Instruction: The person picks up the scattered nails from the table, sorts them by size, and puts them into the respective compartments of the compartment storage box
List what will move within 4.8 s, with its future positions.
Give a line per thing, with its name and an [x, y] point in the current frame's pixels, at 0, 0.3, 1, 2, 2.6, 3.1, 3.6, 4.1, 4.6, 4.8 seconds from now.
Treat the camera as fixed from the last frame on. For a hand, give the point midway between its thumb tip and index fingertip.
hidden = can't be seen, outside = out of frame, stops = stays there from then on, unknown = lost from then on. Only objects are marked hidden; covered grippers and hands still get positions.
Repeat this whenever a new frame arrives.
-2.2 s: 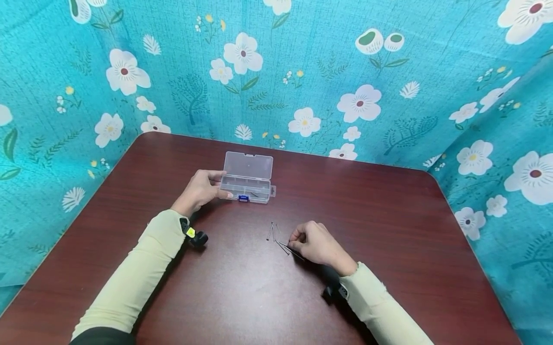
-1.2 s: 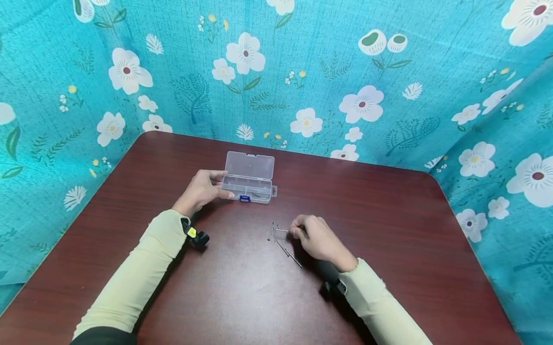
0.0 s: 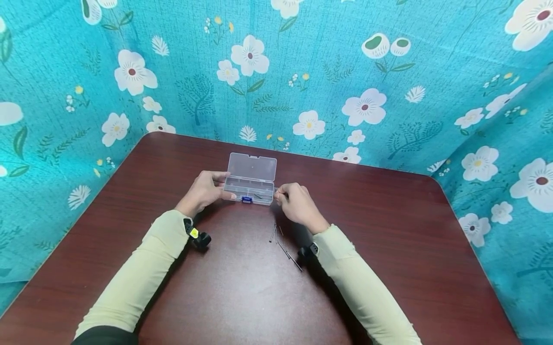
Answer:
long steel nail: [269, 196] [264, 189] [257, 188] hidden hidden hidden hidden hidden hidden hidden
long steel nail: [296, 264] [296, 264] [296, 264] [296, 264] [296, 264] [296, 264] [295, 262] [296, 256] [293, 251] [289, 243]
right hand: [282, 198] [278, 191] [268, 185] [279, 196] [286, 223] [297, 251] [304, 270] [311, 267] [306, 255] [303, 248]

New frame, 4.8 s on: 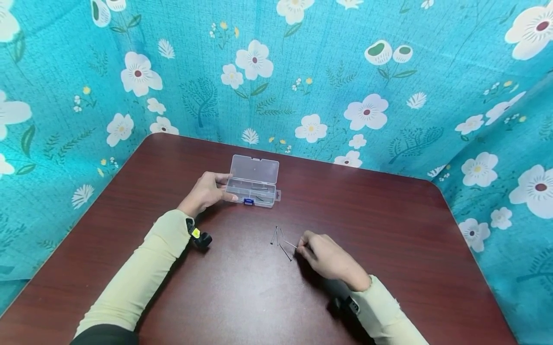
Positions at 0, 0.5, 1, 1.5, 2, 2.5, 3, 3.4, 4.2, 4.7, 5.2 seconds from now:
long steel nail: [291, 244] [287, 230] [278, 219] [272, 207] [268, 199] [264, 191] [261, 189] hidden hidden hidden hidden
right hand: [304, 250] [301, 232] [292, 220] [286, 208] [282, 198] [277, 190] [274, 187] [270, 183] [278, 193] [287, 213] [290, 236]

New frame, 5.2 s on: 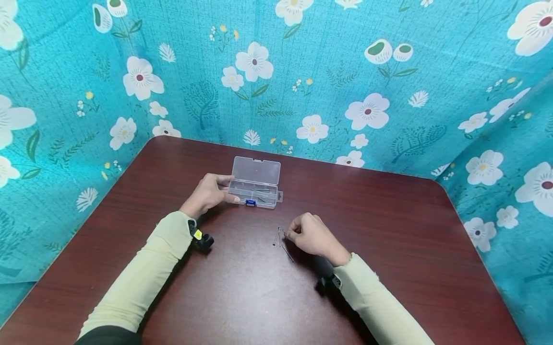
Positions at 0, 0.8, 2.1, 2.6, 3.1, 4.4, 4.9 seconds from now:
long steel nail: [288, 254] [286, 252] [281, 230] [272, 214] [266, 199] [262, 190] hidden
right hand: [292, 237] [296, 260] [294, 234] [287, 216] [280, 200] [273, 187] [279, 194]

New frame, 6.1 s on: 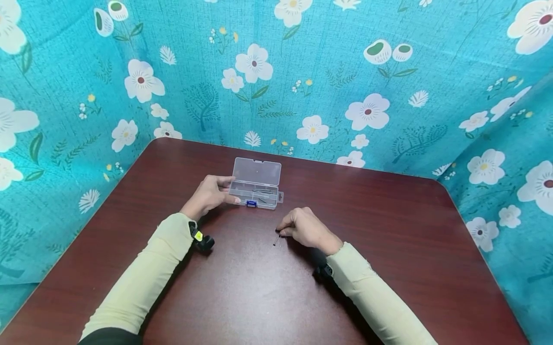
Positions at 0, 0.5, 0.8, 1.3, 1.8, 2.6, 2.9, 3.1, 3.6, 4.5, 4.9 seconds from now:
medium steel nail: [276, 239] [278, 240] [274, 237] [270, 220] [267, 205] [264, 195] [263, 196] hidden hidden hidden hidden
right hand: [283, 232] [286, 236] [285, 232] [281, 220] [278, 206] [273, 196] [272, 198] [272, 196] [277, 209] [286, 234] [286, 232]

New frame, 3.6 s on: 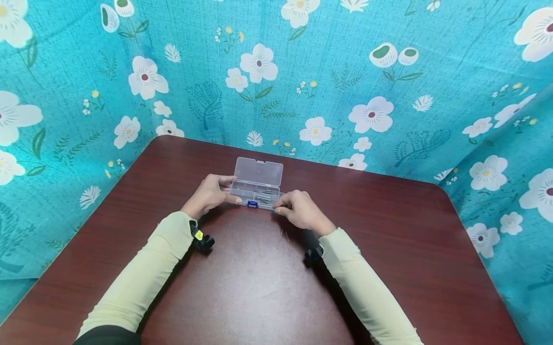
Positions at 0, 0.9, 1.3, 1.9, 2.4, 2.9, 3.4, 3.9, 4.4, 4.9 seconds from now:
thin steel nail: [281, 241] [280, 242] [277, 240] [275, 222] [272, 211] [270, 202] [268, 196] [266, 196] hidden hidden
right hand: [279, 210] [287, 235] [287, 233] [289, 220] [288, 208] [282, 199] [279, 195] [276, 196] [278, 197] [284, 208]

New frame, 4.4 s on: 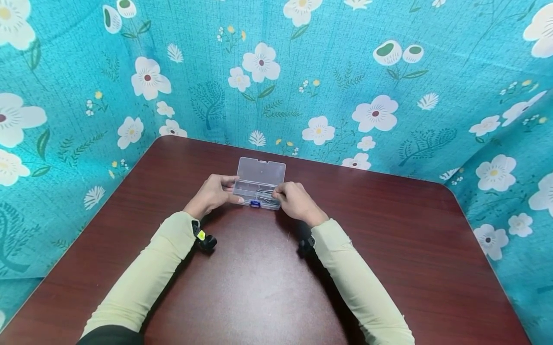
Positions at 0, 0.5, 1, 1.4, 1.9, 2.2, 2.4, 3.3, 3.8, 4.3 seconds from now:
short thin steel nail: [288, 234] [288, 234] [288, 234] [288, 234] [288, 234] [286, 229] [284, 226] [277, 212] [267, 200] [260, 196]
right hand: [280, 197] [286, 209] [291, 227] [292, 234] [296, 236] [296, 236] [295, 236] [291, 213] [277, 200] [269, 196]

